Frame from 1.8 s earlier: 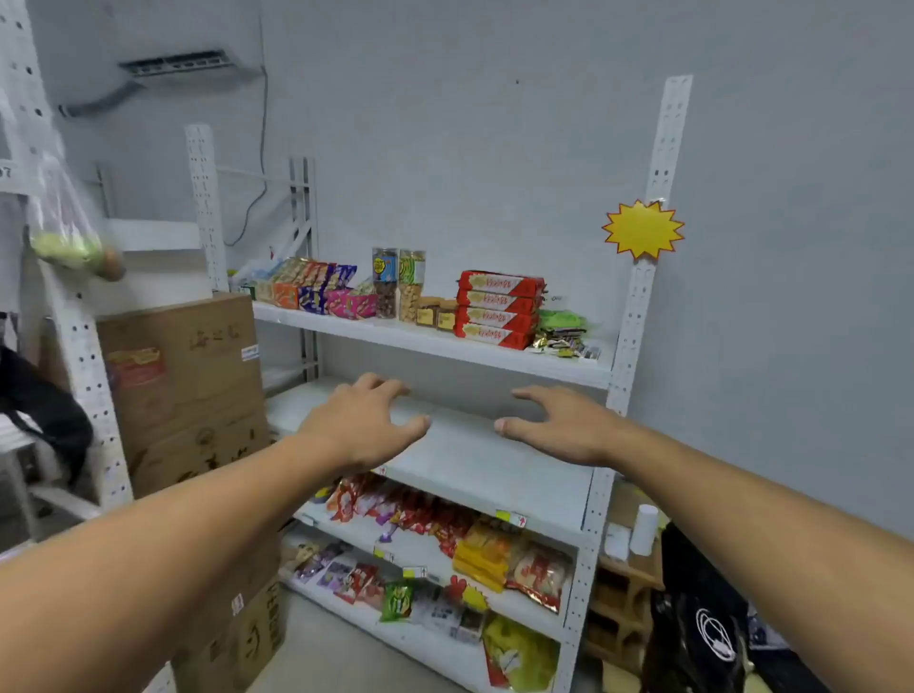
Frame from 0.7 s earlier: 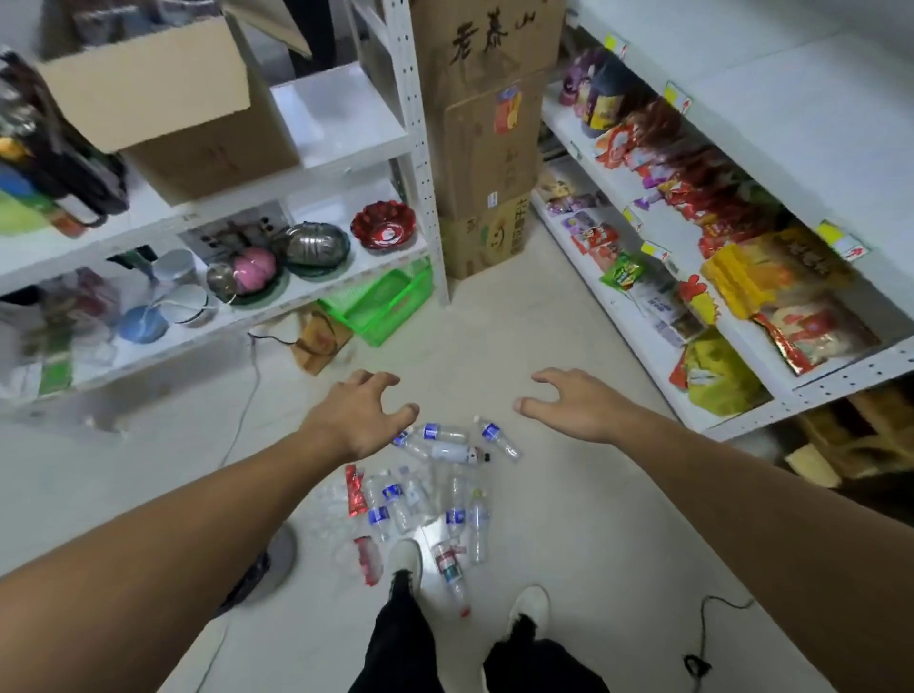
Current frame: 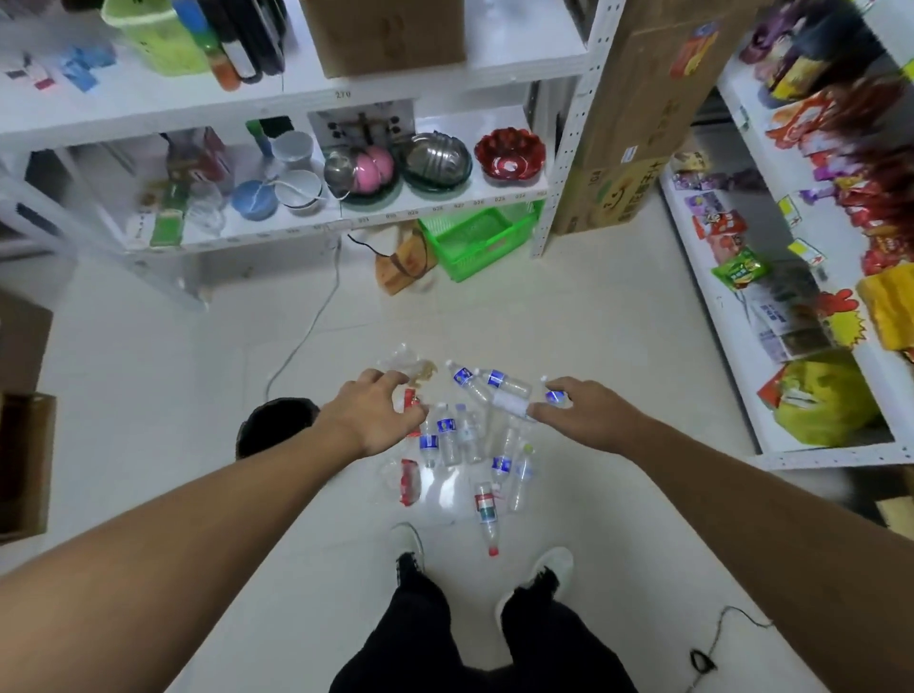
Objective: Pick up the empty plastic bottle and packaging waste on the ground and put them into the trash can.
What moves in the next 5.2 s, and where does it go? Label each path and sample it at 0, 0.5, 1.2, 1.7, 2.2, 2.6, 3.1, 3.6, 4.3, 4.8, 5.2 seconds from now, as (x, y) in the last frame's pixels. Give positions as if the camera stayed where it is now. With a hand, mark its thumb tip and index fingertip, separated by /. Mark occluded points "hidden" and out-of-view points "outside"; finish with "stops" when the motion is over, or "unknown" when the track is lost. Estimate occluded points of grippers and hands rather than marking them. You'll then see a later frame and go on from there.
red-capped bottle with red label: (487, 516) (487, 516) (487, 516) (487, 516) (485, 510) (467, 512) (414, 510) (414, 500) (413, 486) (410, 485) (411, 493)
green-capped clear bottle: (523, 479) (523, 479) (523, 479) (523, 479) (523, 475) (532, 496) (528, 498) (523, 486) (525, 464) (525, 453) (527, 464)
clear wrapper with red edge: (404, 481) (404, 481) (404, 481) (404, 481) (404, 481) (404, 481) (404, 481) (404, 481) (404, 481) (421, 482) (424, 477)
thin clear plastic bag: hidden hidden hidden (496, 431) (496, 431) (496, 431) (496, 431) (496, 431) (496, 431) (496, 431) (506, 455)
left hand: (427, 403)/(407, 376) (411, 424)/(399, 398) (480, 467)/(463, 448) (502, 501)/(477, 483) (499, 503)/(476, 494) (484, 504)/(459, 495) (429, 503)/(405, 494) (429, 496)/(406, 485) (431, 479)/(406, 473) (428, 484)/(408, 473) (425, 498)/(407, 485)
right hand: (528, 407)/(545, 385) (498, 442)/(520, 430) (535, 472)/(547, 464) (518, 486)/(533, 480) (508, 482)/(528, 482) (517, 501)/(538, 502) (510, 504)/(531, 505) (505, 494)/(526, 490) (509, 471)/(526, 467) (510, 458)/(522, 461) (511, 469)/(527, 468)

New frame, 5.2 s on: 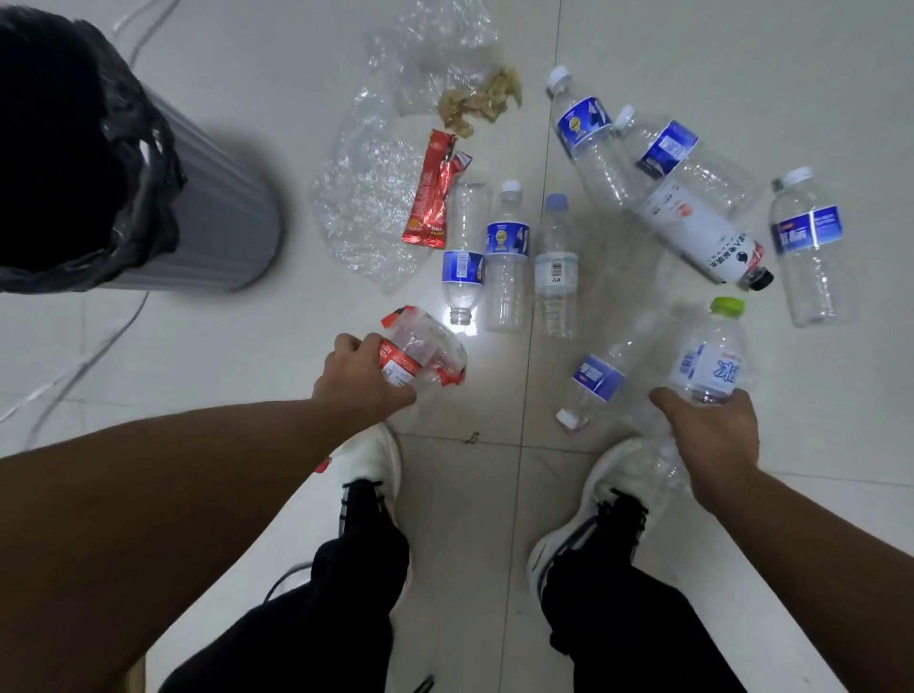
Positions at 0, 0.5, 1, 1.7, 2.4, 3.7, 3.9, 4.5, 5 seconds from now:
red-capped bottle with red label: (391, 373) (401, 380) (432, 366) (273, 386) outside (46, 206) (89, 205) (137, 130) (137, 130)
green-capped clear bottle: (700, 386) (636, 386) (507, 349) (451, 422) hidden outside outside outside outside
clear wrapper with red edge: (430, 344) (420, 337) (447, 352) (274, 319) outside outside outside outside hidden
thin clear plastic bag: (650, 350) (574, 387) (487, 339) (412, 366) (211, 270) (138, 237) (91, 245) outside (64, 218)
left hand: (419, 395)/(387, 352) (420, 412)/(387, 358) (447, 392)/(422, 336) (259, 432)/(218, 354) outside outside outside outside outside
right hand: (652, 388)/(687, 391) (581, 403)/(619, 390) (486, 369)/(512, 356) (430, 441)/(488, 412) (69, 358)/(227, 285) outside/(31, 246) outside outside outside

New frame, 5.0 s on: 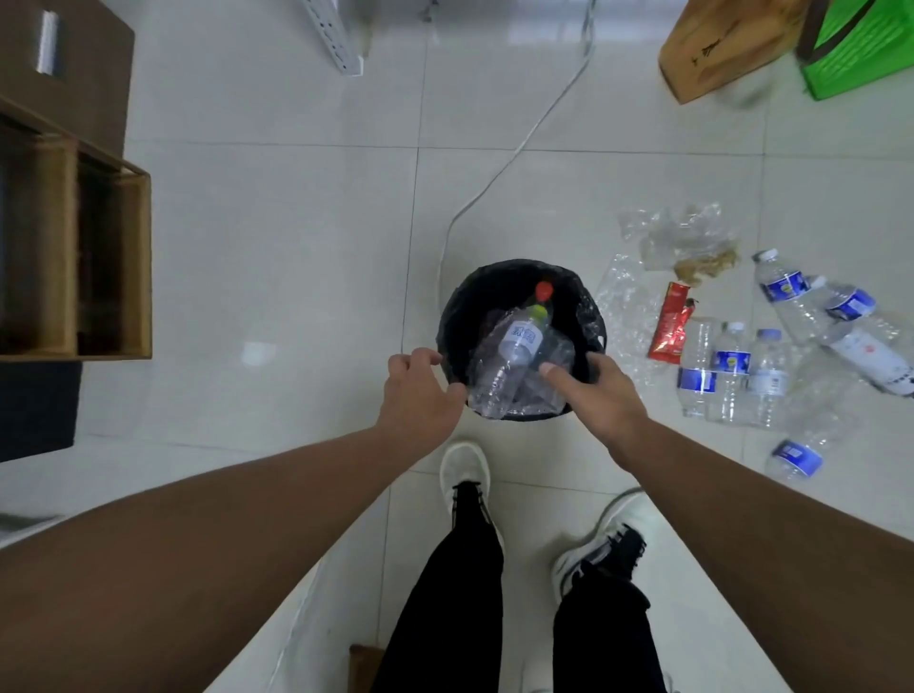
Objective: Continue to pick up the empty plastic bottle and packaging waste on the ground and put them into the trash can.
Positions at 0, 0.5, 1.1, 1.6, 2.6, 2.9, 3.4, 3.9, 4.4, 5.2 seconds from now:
thin clear plastic bag: (533, 374) (530, 338) stops
blue-label water bottle: (805, 450) (805, 450) (805, 450) (805, 450) (805, 450) (805, 450) (808, 448) (887, 485) outside (820, 470)
red snack wrapper: (671, 323) (671, 323) (671, 323) (671, 323) (671, 323) (671, 323) (668, 317) (693, 328) (775, 372) (705, 357)
crumpled clear plastic film: (626, 303) (626, 303) (626, 303) (626, 303) (626, 303) (626, 303) (636, 311) (683, 326) (719, 445) (668, 421)
large clear plastic bag: (818, 393) (818, 393) (818, 393) (818, 393) (818, 393) (818, 393) (819, 388) (898, 421) outside (827, 404)
left hand: (456, 384)/(437, 360) (517, 387)/(500, 353) (736, 452)/(709, 400) (905, 526)/(864, 455) (760, 368)/(728, 335) (720, 339)/(690, 319) (670, 339)/(656, 311) (689, 347)/(683, 318) (769, 387)/(764, 394) (723, 376)/(686, 361)
right hand: (543, 359)/(577, 351) (673, 425)/(702, 413) (907, 562)/(911, 539) outside outside (872, 424)/(887, 440) (801, 417)/(830, 431) (888, 445)/outside outside (828, 436)/(842, 447)

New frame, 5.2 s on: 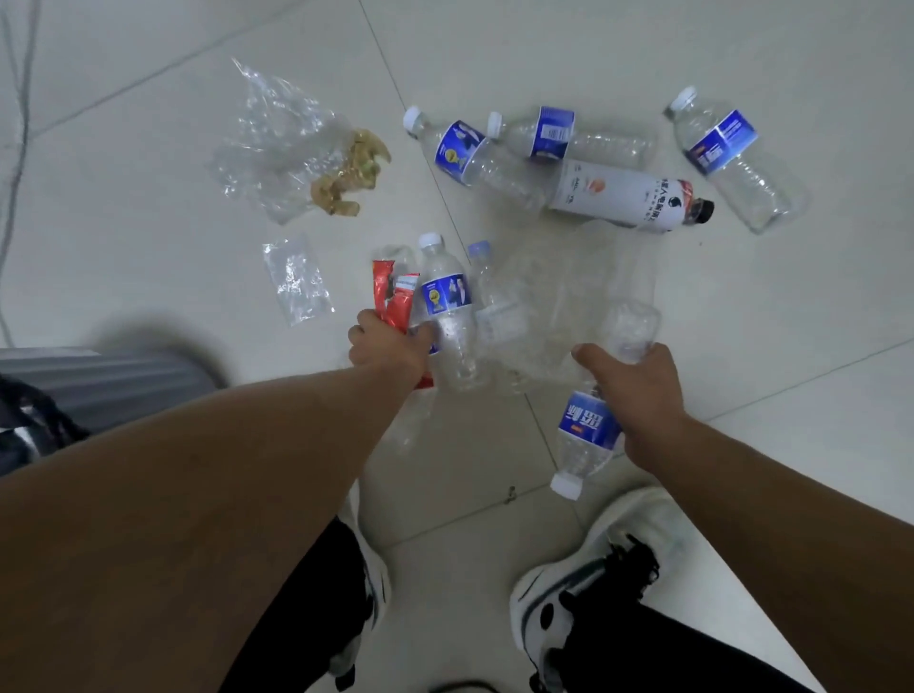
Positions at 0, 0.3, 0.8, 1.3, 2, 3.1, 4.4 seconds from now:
blue-label water bottle: (601, 397) (600, 415) (696, 528) outside hidden outside outside
red snack wrapper: (397, 310) (388, 312) (314, 304) (225, 331) outside outside outside
crumpled clear plastic film: (404, 419) (403, 427) (312, 495) outside outside outside outside
large clear plastic bag: (571, 297) (572, 310) (624, 334) (686, 360) (488, 281) outside outside
capless blue-label water bottle: (411, 326) (403, 325) (329, 337) (200, 379) outside outside hidden
left hand: (432, 326)/(384, 325) (432, 332)/(382, 324) (364, 345)/(302, 324) (243, 434)/(164, 366) outside outside outside
right hand: (576, 350)/(622, 346) (576, 365)/(620, 361) (648, 423)/(693, 402) (755, 586)/(827, 523) (365, 618)/(629, 427) outside outside

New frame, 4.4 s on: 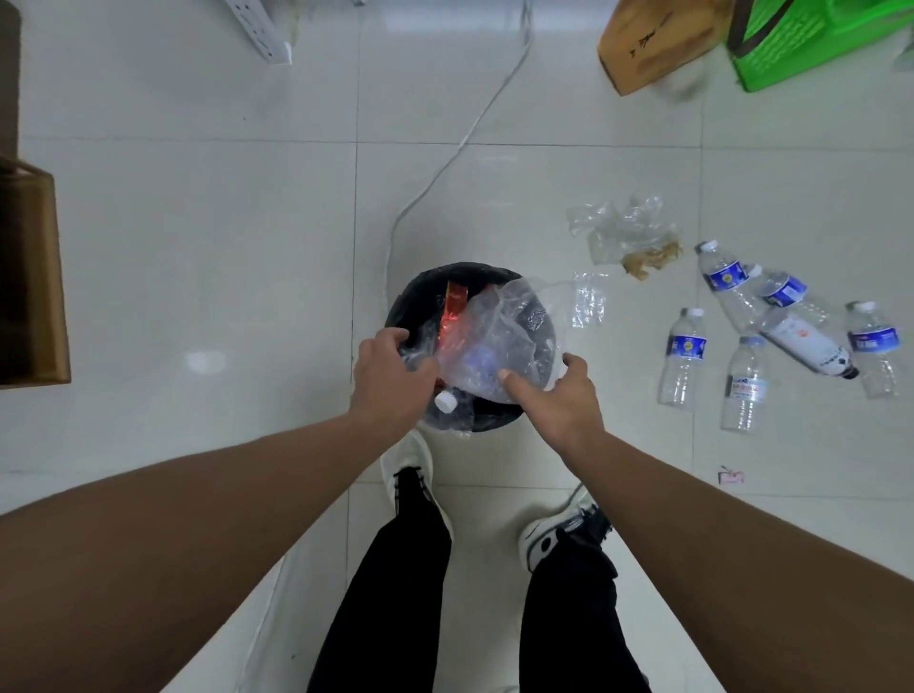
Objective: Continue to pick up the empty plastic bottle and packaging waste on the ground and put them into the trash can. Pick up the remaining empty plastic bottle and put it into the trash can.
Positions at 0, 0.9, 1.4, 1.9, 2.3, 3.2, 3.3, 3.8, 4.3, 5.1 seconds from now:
blue-label water bottle: (683, 357) (683, 357) (683, 357) (683, 357) (683, 357) (705, 341) (712, 330) (695, 288) (661, 260) (775, 295)
clear bottle with pale blue cap: (744, 386) (744, 386) (744, 386) (744, 386) (744, 386) (744, 386) (744, 386) (744, 386) (742, 380) outside
crumpled clear plastic with brown scrap: (634, 239) (634, 239) (634, 239) (634, 239) (634, 239) (634, 239) (634, 239) (634, 239) (618, 235) (762, 336)
left hand: (430, 356)/(405, 333) (667, 394)/(622, 353) (840, 434)/(770, 384) (827, 426)/(782, 378) (771, 399)/(733, 354) (725, 365)/(695, 341) (731, 355)/(701, 333) (711, 315)/(675, 280) (675, 289)/(654, 248) (825, 332)/(758, 303)
right hand: (505, 370)/(561, 352) (803, 497)/(831, 490) outside outside (807, 488)/(814, 498) (830, 478)/(815, 482) (855, 461)/(845, 463) (803, 380)/(830, 393) (725, 380)/(752, 381) (910, 372)/outside

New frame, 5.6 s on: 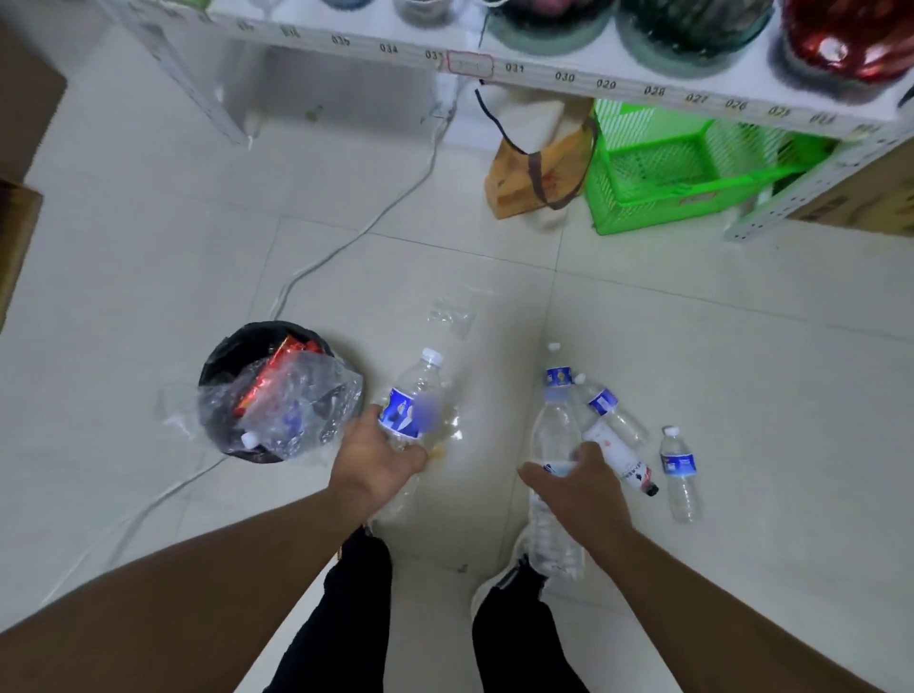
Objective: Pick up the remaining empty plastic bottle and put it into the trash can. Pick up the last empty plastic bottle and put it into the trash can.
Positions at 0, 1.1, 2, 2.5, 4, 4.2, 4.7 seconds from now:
blue-label water bottle: (403, 426) (134, 434) (231, 379) (258, 379) (241, 379) stops
clear bottle with pale blue cap: (556, 472) (276, 433) (298, 402) stops
crumpled clear plastic with brown scrap: (428, 456) (190, 443) (218, 372) (235, 376) (262, 395) stops
left hand: (424, 460)/(403, 427) (171, 435)/(146, 434) (250, 387)/(225, 375) (265, 396)/(240, 362) (357, 420)/(346, 364) (367, 446)/(362, 387) (431, 497)/(412, 435)
right hand: (524, 467)/(563, 459) (235, 422)/(297, 420) (266, 391)/(317, 387) (282, 371)/(322, 377) (478, 450)/(524, 438) (503, 481)/(551, 468) (592, 535)/(629, 516)

